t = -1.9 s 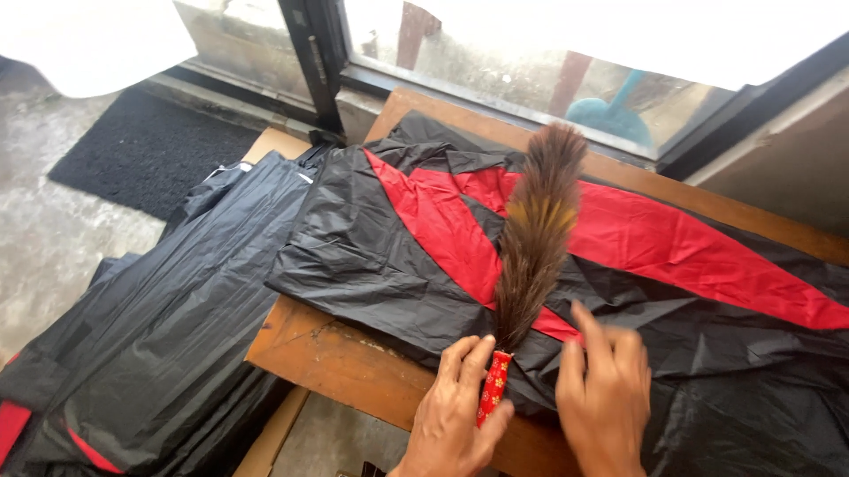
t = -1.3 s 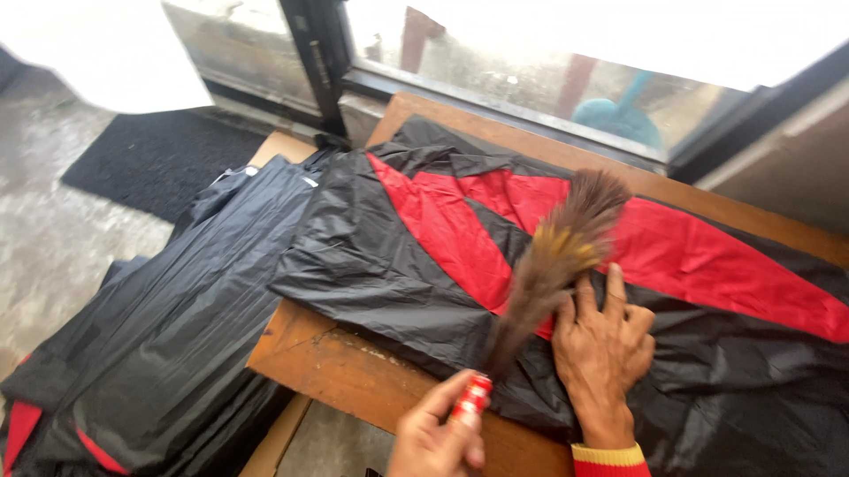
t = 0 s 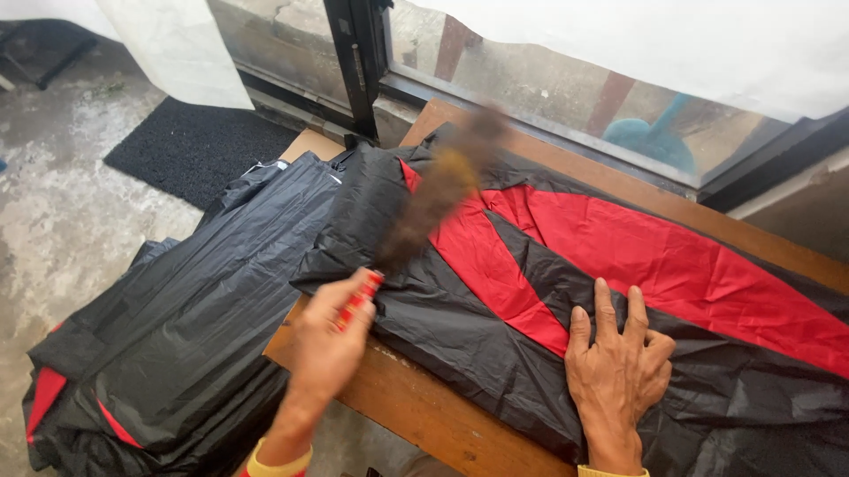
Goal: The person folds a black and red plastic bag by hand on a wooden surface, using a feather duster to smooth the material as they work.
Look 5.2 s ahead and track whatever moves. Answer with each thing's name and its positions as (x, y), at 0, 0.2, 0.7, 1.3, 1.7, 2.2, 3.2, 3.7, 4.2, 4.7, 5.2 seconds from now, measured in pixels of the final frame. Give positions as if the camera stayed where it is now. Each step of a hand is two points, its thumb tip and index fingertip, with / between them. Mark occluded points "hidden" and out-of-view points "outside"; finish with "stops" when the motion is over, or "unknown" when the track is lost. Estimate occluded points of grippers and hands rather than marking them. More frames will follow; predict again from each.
brown feather duster with red handle: (422, 212) (394, 190) (452, 253) (381, 225) (417, 233) (696, 321) (752, 424) (578, 322) outside outside outside
black and red plastic bag: (610, 285) (610, 285) (610, 285) (610, 285) (610, 285) (610, 285) (652, 377) (554, 314) (636, 357) (598, 352) (640, 382)
left hand: (372, 310)/(374, 277) (362, 296)/(355, 257) (384, 358)/(384, 319) (327, 334)/(322, 298) (347, 335)/(344, 304) (561, 467)/(560, 411) (418, 308)/(406, 278) (448, 329)/(403, 237) outside/(707, 441) outside/(594, 435) (540, 455)/(580, 444)
right hand: (578, 312)/(603, 286) (575, 315)/(599, 286) (489, 241)/(517, 205) (484, 233)/(522, 196) (495, 229)/(532, 196) (599, 422)/(614, 372) outside/(726, 457) (575, 424)/(581, 371) outside outside outside

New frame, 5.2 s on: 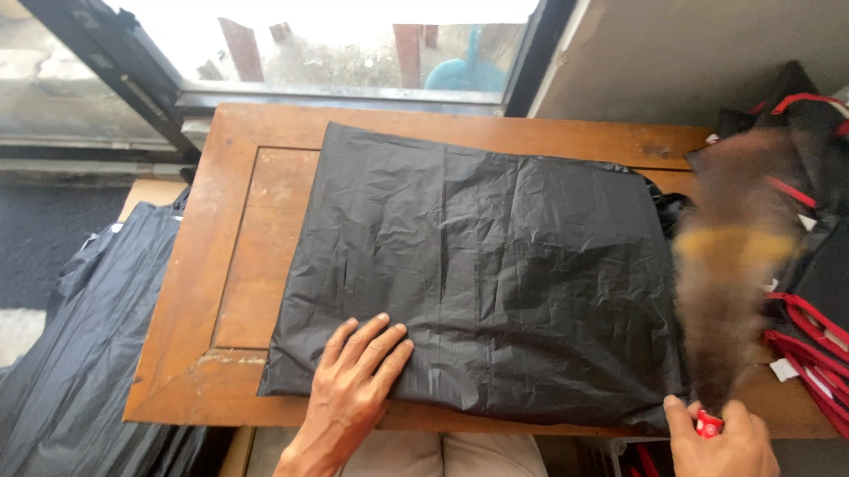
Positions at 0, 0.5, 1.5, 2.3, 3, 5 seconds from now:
brown feather duster with red handle: (723, 298) (495, 255) (621, 285) (545, 289) (471, 171) hidden
black and red plastic bag: (484, 278) (475, 242) stops
left hand: (386, 371)/(410, 347) (484, 275)/(480, 219) (551, 266)/(539, 215) (526, 259)/(523, 229) (373, 220)/(348, 186) (340, 191)/(319, 154)
right hand: (676, 397)/(708, 426) (521, 342)/(524, 287) (648, 376)/(650, 331) (591, 380)/(595, 328) (514, 251)/(489, 206) unknown

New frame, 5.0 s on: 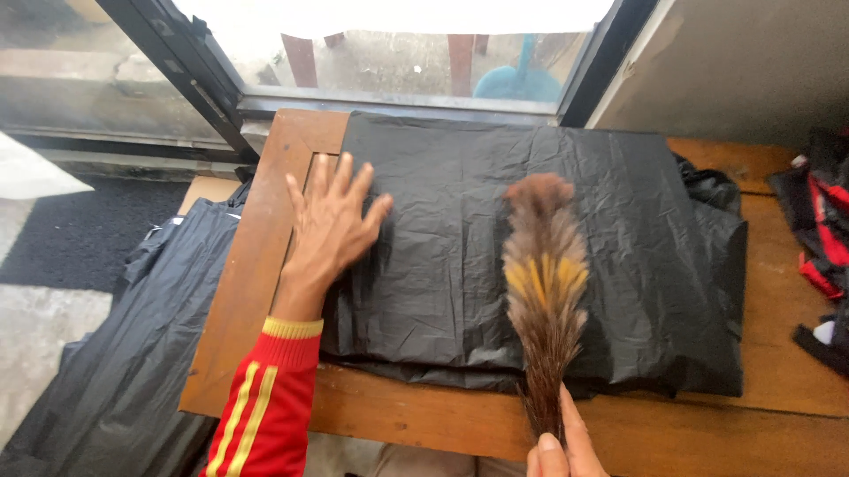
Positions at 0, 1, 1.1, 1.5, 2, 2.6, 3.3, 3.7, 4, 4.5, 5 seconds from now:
brown feather duster with red handle: hidden (545, 297) (626, 304) (636, 300) (534, 297) (761, 233) (698, 218) (699, 241) (824, 253) (617, 272) (821, 272)
left hand: (386, 192)/(367, 153) (491, 273)/(486, 214) (500, 267)/(492, 216) (503, 270)/(495, 218) (498, 270)/(498, 217) (502, 268)/(494, 215) stops

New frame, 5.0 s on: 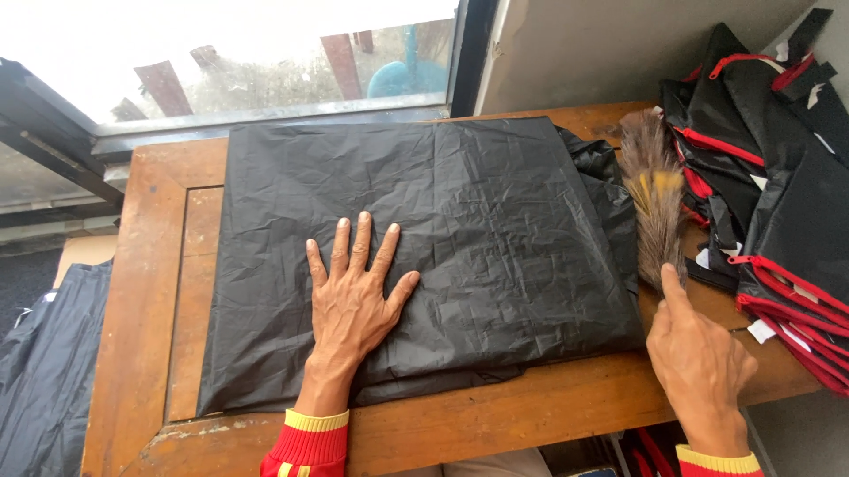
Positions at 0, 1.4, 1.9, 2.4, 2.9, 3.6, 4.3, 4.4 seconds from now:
black and red plastic bag: (424, 258) (405, 207) (435, 343) (429, 291) (429, 305) (443, 301) (410, 258) (436, 293)
left hand: (416, 276)/(395, 225) (198, 211)/(196, 178) (203, 447)/(229, 419) (212, 317)/(190, 349) (221, 325)/(225, 278) (234, 307)/(212, 234) (170, 343)/(169, 318) (162, 418)/(187, 397)
right hand: (666, 308)/(666, 267) (588, 195)/(612, 161) (621, 338)/(609, 333) (602, 320)/(621, 332) (594, 319)/(677, 250) (566, 298)/(577, 276) (598, 276)/(607, 258) (645, 345)/(648, 361)

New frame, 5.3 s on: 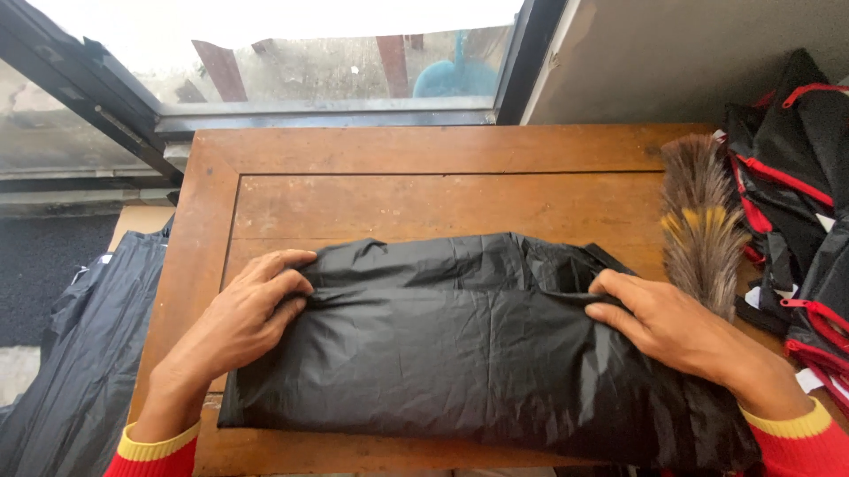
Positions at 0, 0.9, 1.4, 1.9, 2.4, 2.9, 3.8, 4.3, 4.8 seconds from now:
black and red plastic bag: (471, 344) (468, 337) (481, 256) (466, 297) (466, 297) (466, 297) (464, 302) (460, 290) (451, 342)
left hand: (302, 304)/(309, 294) (264, 338)/(252, 328) (180, 406)/(174, 416) (377, 275)/(370, 236) (421, 262)/(407, 212) (379, 253)/(371, 210) (292, 309)/(290, 275) (284, 292)/(280, 257) (247, 280)/(237, 216)
right hand: (592, 316)/(595, 308) (626, 371)/(636, 343) (696, 417)/(668, 389) (556, 269)/(578, 216) (488, 278)/(496, 226) (534, 280)/(546, 222) (612, 292)/(623, 275) (626, 279)/(624, 245) (681, 299)/(630, 292)

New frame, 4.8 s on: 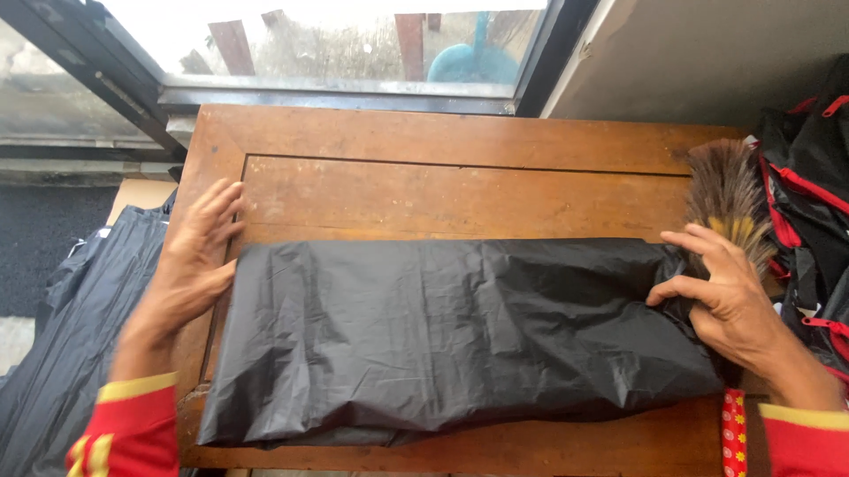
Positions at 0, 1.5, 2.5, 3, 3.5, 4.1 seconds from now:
black and red plastic bag: (464, 338) (490, 294) (467, 295) stops
left hand: (254, 262)/(245, 194) (290, 228)/(296, 226) (418, 254)/(393, 191) (366, 243)/(337, 184) (434, 262)/(414, 204) (442, 262)/(418, 203)
right hand: (707, 307)/(655, 297) (544, 327)/(550, 269) (554, 317)/(564, 256) (554, 289)/(578, 243) (415, 275)/(454, 217) (597, 268)/(640, 225)

